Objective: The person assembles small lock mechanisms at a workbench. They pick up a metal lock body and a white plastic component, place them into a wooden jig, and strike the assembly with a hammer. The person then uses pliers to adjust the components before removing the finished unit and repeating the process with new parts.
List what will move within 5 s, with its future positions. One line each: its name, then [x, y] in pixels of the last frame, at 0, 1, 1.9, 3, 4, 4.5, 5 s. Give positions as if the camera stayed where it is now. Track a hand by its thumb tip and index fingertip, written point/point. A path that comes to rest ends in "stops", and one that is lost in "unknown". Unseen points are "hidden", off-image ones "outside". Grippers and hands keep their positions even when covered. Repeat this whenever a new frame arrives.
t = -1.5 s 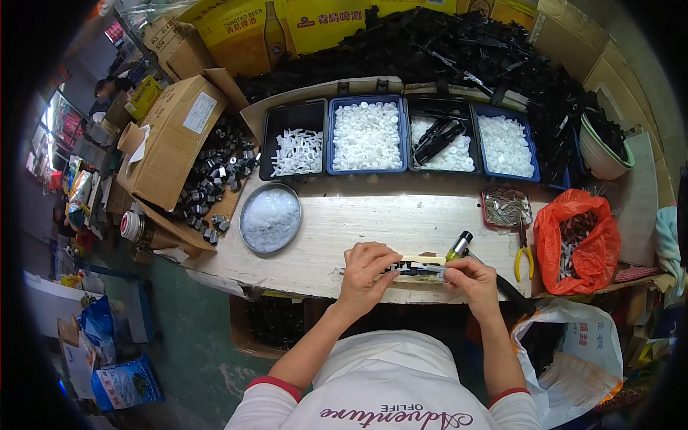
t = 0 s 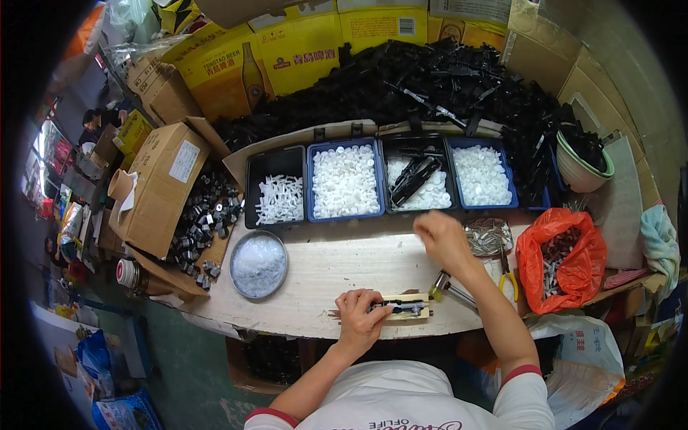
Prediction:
hammer with yellow tip and black handle: [462, 297] [462, 297] [462, 297] [462, 297] [466, 297] [459, 323] [457, 327]
long black plastic cover: [414, 96] [418, 100] [401, 158] [388, 307] [390, 308] stops
left hand: [386, 314]/[389, 309] [385, 315]/[388, 310] [378, 302]/[374, 292] [332, 308]/[336, 302] [367, 316]/[390, 308] [365, 314]/[393, 307] [363, 314]/[388, 299]
right hand: [420, 232]/[419, 231] [432, 128]/[430, 124] [407, 161]/[399, 160] [392, 311]/[388, 295] [458, 294]/[464, 277] [441, 319]/[443, 306] [430, 322]/[433, 313]

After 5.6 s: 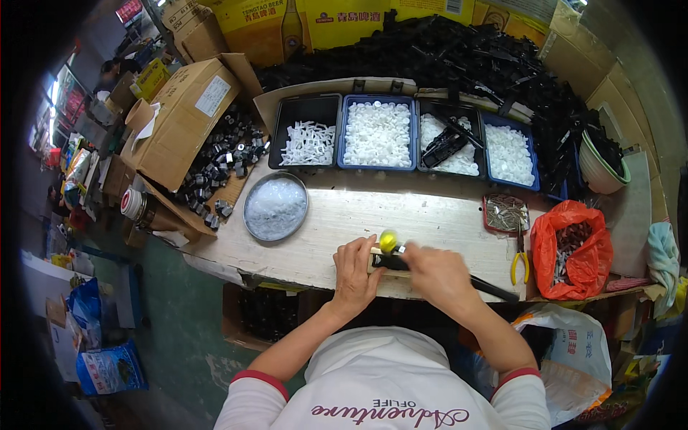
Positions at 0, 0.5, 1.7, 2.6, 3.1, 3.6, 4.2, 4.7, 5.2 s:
hammer with yellow tip and black handle: [445, 271] [473, 265] stops
yellow-handled pliers: [520, 256] [520, 256] [425, 282] [442, 262] [515, 248] [517, 252] stops
black plastic gear housing: [396, 264] [407, 269] [377, 270] [277, 305] hidden hidden hidden hidden hidden
long black plastic cover: [396, 261] [409, 264] [379, 266] [275, 302] hidden hidden hidden hidden hidden
black plastic gear housing: [445, 152] [445, 152] [445, 152] [445, 152] [445, 152] [440, 148] [408, 259] [407, 264] [404, 264]
small silver motor: hidden hidden hidden hidden [220, 203] [227, 235] [291, 240] [369, 257] [380, 263]
left hand: [378, 270]/[374, 238] [393, 278]/[397, 245] [393, 269]/[393, 254] [287, 305]/[280, 294] [232, 213]/[226, 205] [223, 231]/[223, 224] [283, 239]/[290, 227] [366, 257]/[368, 254] [383, 261]/[381, 257]
right hand: [410, 254]/[415, 252] [445, 250]/[449, 243] [415, 293]/[424, 288] [438, 271]/[445, 270] [512, 249]/[519, 248] [445, 161]/[437, 157] [422, 270]/[406, 257] [386, 281]/[381, 257] [404, 261]/[398, 254]

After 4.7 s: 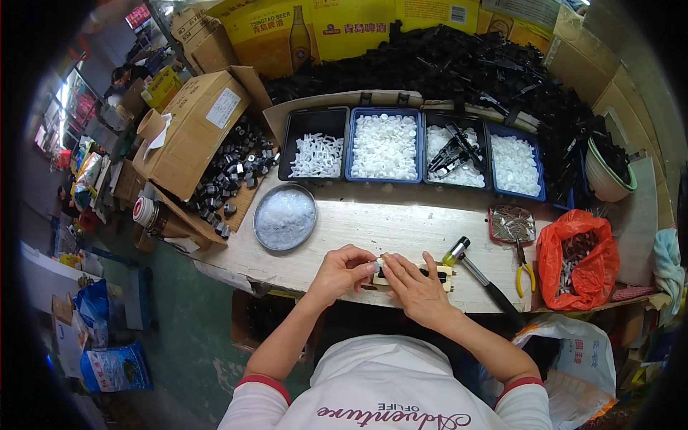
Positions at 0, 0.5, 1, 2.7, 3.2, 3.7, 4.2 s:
small silver motor: [376, 267] [389, 273] stops
small white plastic gear: hidden hidden [383, 171] [410, 244] [405, 252] [399, 256] [394, 268]
thin metal pin: hidden hidden hidden [419, 245] [408, 244] [402, 252] hidden
left hand: [373, 267]/[376, 263] [390, 270]/[388, 267] [393, 178]/[384, 173] [403, 237]/[409, 232] [402, 252]/[407, 240] [399, 259]/[405, 246] [392, 274]/[398, 259]
right hand: [393, 291]/[388, 267] [410, 272]/[405, 264] [507, 220]/[509, 217] [422, 252]/[425, 247] [413, 247]/[414, 243] [406, 255]/[408, 252] [408, 273]/[406, 270]

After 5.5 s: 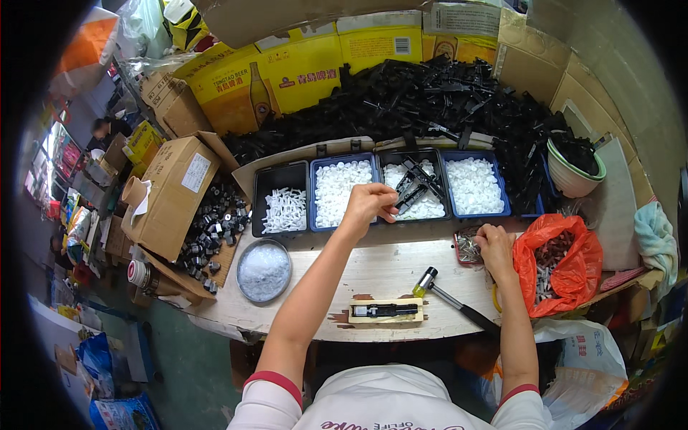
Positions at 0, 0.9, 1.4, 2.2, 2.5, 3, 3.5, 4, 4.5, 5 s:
small white plastic gear: [396, 205] [389, 299] [384, 297] [379, 309] hidden hidden hidden hidden hidden hidden
small white plastic gear: hidden hidden hidden hidden hidden hidden [474, 192] [446, 247] [409, 283] [401, 285]
thin metal pin: hidden hidden hidden hidden hidden hidden hidden [466, 252] [419, 278] [411, 281]
left hand: [396, 196]/[398, 197] [385, 302]/[391, 294] [378, 300]/[382, 294] [381, 319]/[381, 305] [378, 317]/[377, 308] [475, 208]/[470, 202] [476, 195]/[474, 192] [442, 243]/[449, 237] [400, 283]/[408, 274] [393, 286]/[399, 279]
right hand: [476, 239]/[478, 239] [394, 287]/[401, 287] [392, 302]/[393, 298] [399, 313]/[388, 311] [436, 286]/[431, 282] [470, 250]/[473, 245] [476, 252]/[471, 249] [474, 256]/[474, 254] [426, 279]/[423, 273] [419, 280]/[416, 275]

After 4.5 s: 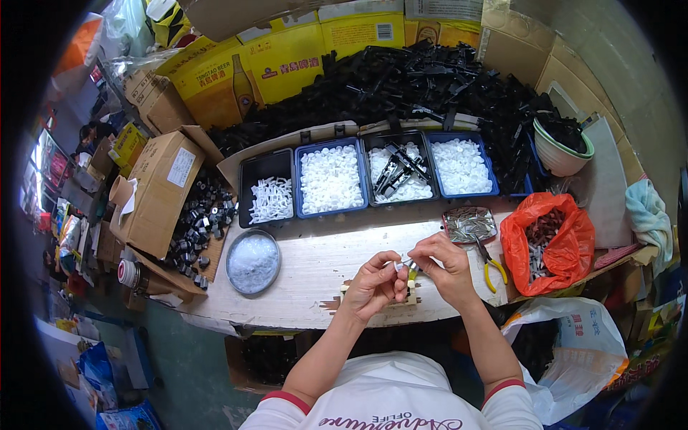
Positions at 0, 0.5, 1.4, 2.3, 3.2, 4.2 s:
black plastic gear housing: [390, 292] [390, 292] [390, 292] [375, 294] [381, 294] [369, 295]
small white plastic gear: [399, 266] [391, 268] [395, 275] [376, 294] hidden hidden
thin metal pin: [409, 259] [400, 262] [399, 272] hidden hidden hidden
left hand: [389, 266]/[397, 256] [383, 269]/[389, 262] [390, 282]/[394, 275] [374, 302]/[372, 296] [374, 297]/[375, 287] [255, 245]/[256, 240]
right hand: [415, 260]/[413, 254] [408, 262]/[406, 257] [403, 276]/[402, 268] [386, 300]/[386, 296] [540, 243]/[545, 230] [558, 231]/[559, 222]

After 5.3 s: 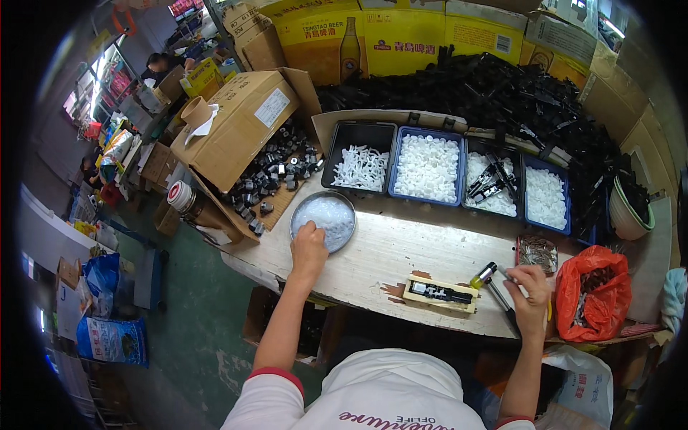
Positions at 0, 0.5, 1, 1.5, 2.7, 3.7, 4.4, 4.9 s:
small grey plastic strip: [505, 273] [443, 275] [438, 282] [466, 296] [455, 296] stops
long black plastic cover: hidden hidden hidden hidden hidden hidden [465, 103] [494, 186]
left hand: [318, 239]/[321, 239] [403, 259]/[406, 256] [421, 269]/[423, 268] [434, 295]/[438, 277] [433, 301]/[439, 297] [430, 305]/[436, 300] [421, 308]/[425, 300] [430, 301]/[433, 293]
right hand: [511, 284]/[512, 274] [447, 288]/[446, 277] [448, 298]/[442, 289] [475, 304]/[478, 293] [473, 308]/[467, 299] [497, 196]/[500, 189] [474, 104]/[469, 97] [495, 171]/[500, 175]

